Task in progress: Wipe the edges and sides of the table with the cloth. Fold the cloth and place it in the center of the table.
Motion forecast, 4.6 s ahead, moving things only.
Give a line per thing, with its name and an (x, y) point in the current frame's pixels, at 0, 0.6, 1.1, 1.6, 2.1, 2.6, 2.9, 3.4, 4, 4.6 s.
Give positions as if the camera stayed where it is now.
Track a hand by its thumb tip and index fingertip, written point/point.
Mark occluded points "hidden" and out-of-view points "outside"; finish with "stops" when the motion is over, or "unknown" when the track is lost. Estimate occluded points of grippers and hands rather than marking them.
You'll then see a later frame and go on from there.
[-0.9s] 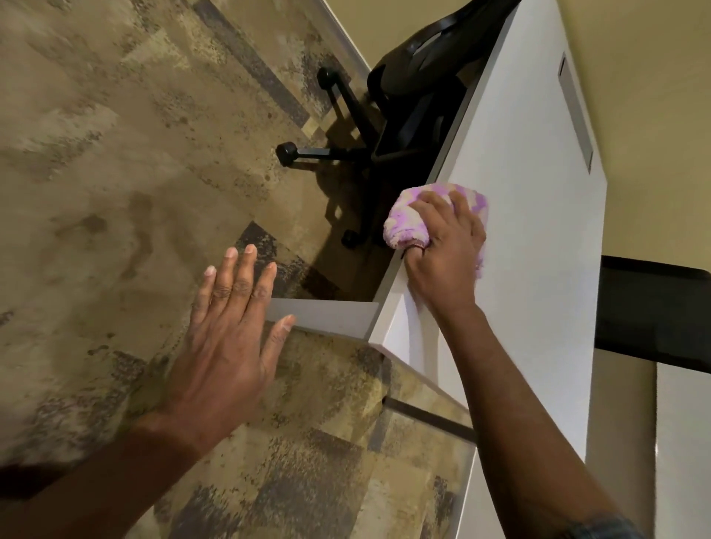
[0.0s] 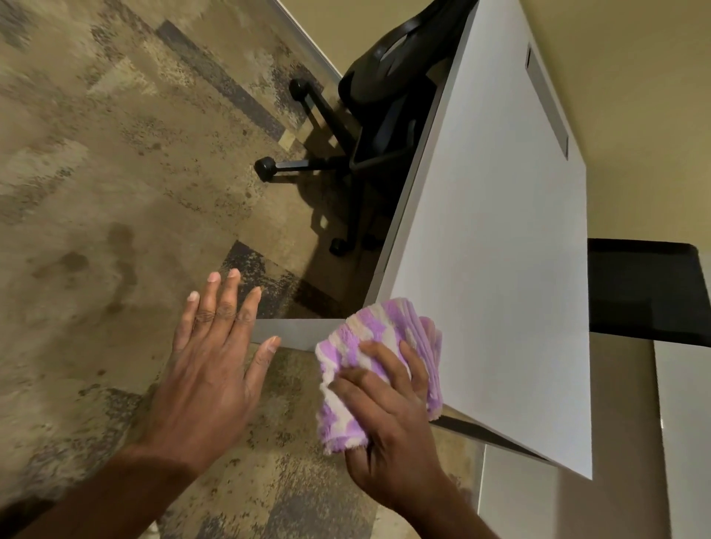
purple and cream zigzag cloth: (378, 361) (419, 208) (401, 283) (384, 354) (425, 399) (484, 416) (507, 396) (650, 424) outside outside
left hand: (270, 340)/(250, 287) (279, 343)/(259, 288) (315, 335)/(292, 277) (324, 332)/(308, 277) (346, 354)/(333, 296) (470, 409)/(447, 332) (575, 415)/(538, 398) outside/(616, 436) outside outside
right hand: (337, 414)/(329, 382) (400, 225)/(400, 193) (378, 316)/(366, 277) (349, 396)/(353, 356) (401, 435)/(409, 400) (474, 458)/(488, 435) (499, 436)/(501, 422) (584, 458)/(661, 425) outside outside

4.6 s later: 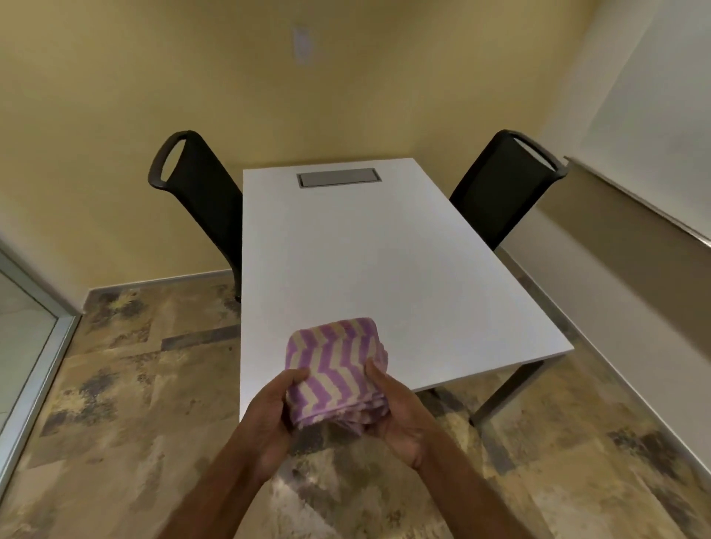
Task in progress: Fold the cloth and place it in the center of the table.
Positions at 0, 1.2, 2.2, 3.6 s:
purple and cream zigzag cloth: (334, 372) (369, 254) (370, 195) (363, 199)
left hand: (312, 376)/(317, 373) (350, 264)/(343, 257) (358, 205)/(349, 199) (357, 212)/(350, 204)
right hand: (361, 366)/(346, 382) (390, 253)/(390, 259) (389, 201)/(389, 198) (375, 208)/(375, 205)

